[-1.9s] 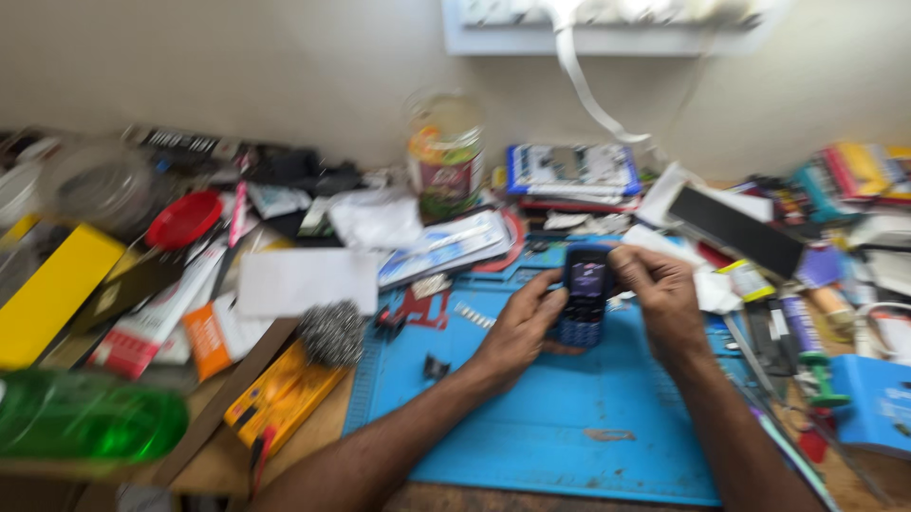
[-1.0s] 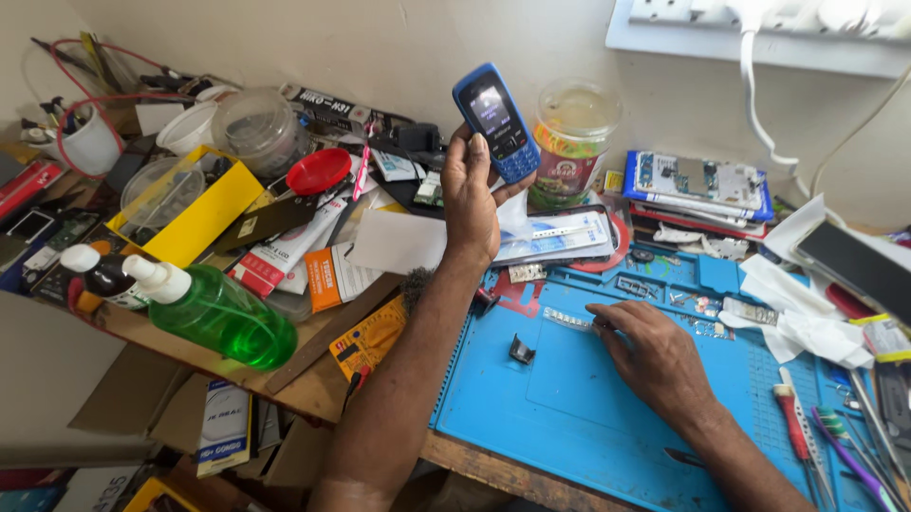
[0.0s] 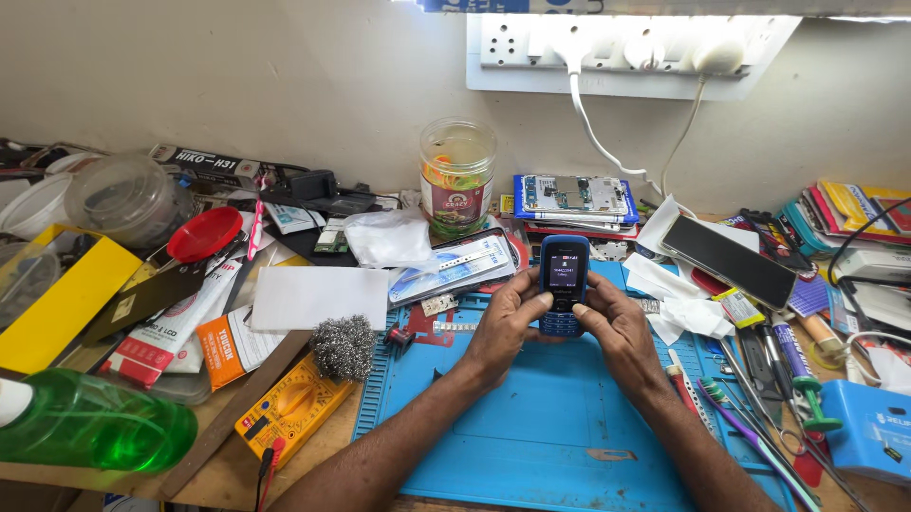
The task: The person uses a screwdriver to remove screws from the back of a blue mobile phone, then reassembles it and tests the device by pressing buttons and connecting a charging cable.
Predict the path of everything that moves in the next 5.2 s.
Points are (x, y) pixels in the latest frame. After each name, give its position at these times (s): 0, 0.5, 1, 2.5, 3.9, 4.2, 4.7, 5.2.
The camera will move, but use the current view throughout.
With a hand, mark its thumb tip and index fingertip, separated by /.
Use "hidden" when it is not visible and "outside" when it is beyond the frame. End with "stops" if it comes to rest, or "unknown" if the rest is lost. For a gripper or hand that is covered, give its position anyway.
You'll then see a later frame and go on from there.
left hand: (548, 295)/(561, 270) (561, 302)/(557, 275) (558, 304)/(554, 278) (557, 314)/(556, 270) (555, 308)/(554, 276) stops

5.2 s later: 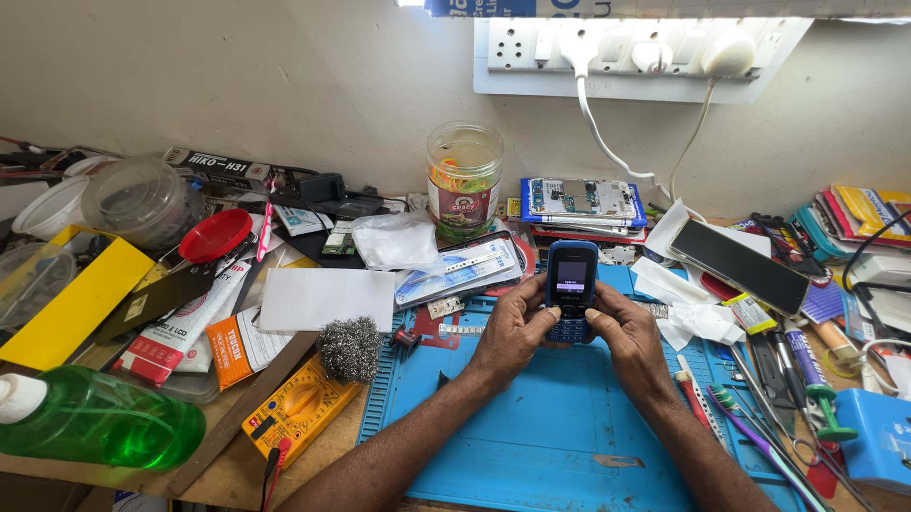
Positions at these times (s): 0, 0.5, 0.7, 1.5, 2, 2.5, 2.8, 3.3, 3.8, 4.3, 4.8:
left hand: (557, 310)/(562, 276) (563, 319)/(560, 276) (563, 317)/(561, 275) (565, 315)/(559, 276) (561, 307)/(563, 277) (564, 305)/(563, 280) (563, 303)/(562, 280) (549, 292)/(564, 281) stops

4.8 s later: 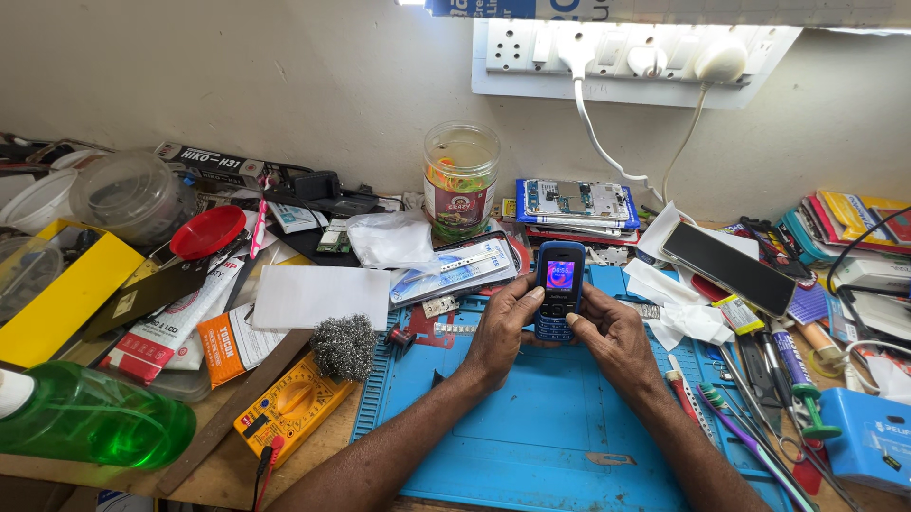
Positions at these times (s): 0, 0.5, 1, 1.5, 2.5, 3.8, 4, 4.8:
blue keypad mobile phone: (558, 292) (557, 291) (560, 294) (574, 332) (542, 289) (565, 295) (567, 306) (582, 383)
left hand: (538, 291)/(558, 277) (538, 290)/(559, 280) (545, 288)/(562, 282) (567, 314)/(576, 327) (521, 280)/(537, 270) (563, 293)/(563, 268) (566, 311)/(567, 287) (596, 383)/(588, 349)
right hand: (572, 321)/(572, 285) (569, 321)/(570, 285) (575, 307)/(576, 276) (591, 301)/(588, 282) (554, 325)/(559, 280) (876, 479)/(890, 444) outside outside

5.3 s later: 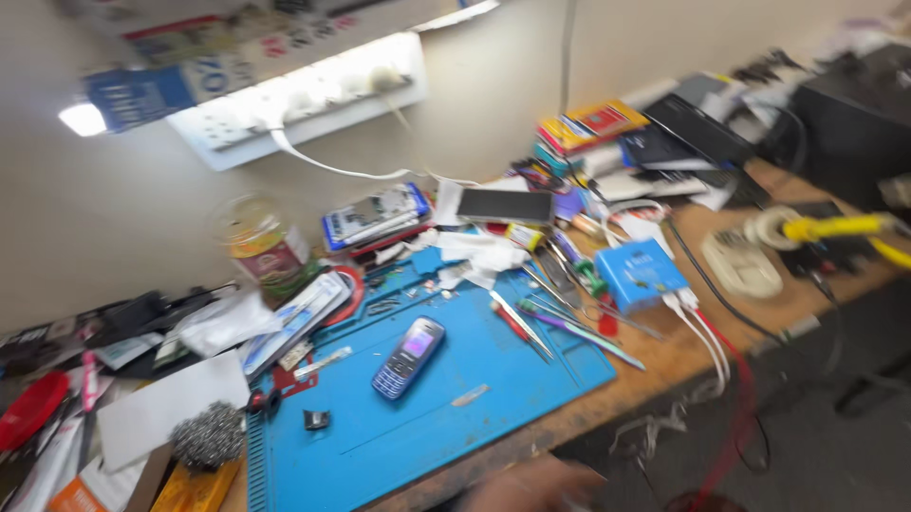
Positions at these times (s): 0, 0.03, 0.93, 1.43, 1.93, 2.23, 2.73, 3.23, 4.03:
blue keypad mobile phone: (408, 358) (408, 358) (408, 358) (415, 355) (465, 364) (465, 369) (448, 365) (459, 371) (497, 358)
red charging cable with white plugs: (744, 398) (765, 393) (734, 434) (723, 420) (717, 415) (709, 422) (710, 416) (712, 411) (714, 403)
left hand: (578, 481)/(593, 451) (607, 487)/(623, 459) unknown
right hand: (679, 474)/(692, 474) (674, 476)/(687, 477) (685, 395)/(689, 384) (600, 436)/(592, 408) (520, 418)/(518, 392) (508, 412)/(506, 399) (509, 409)/(510, 414) (519, 413)/(515, 417) (522, 400)/(516, 376)

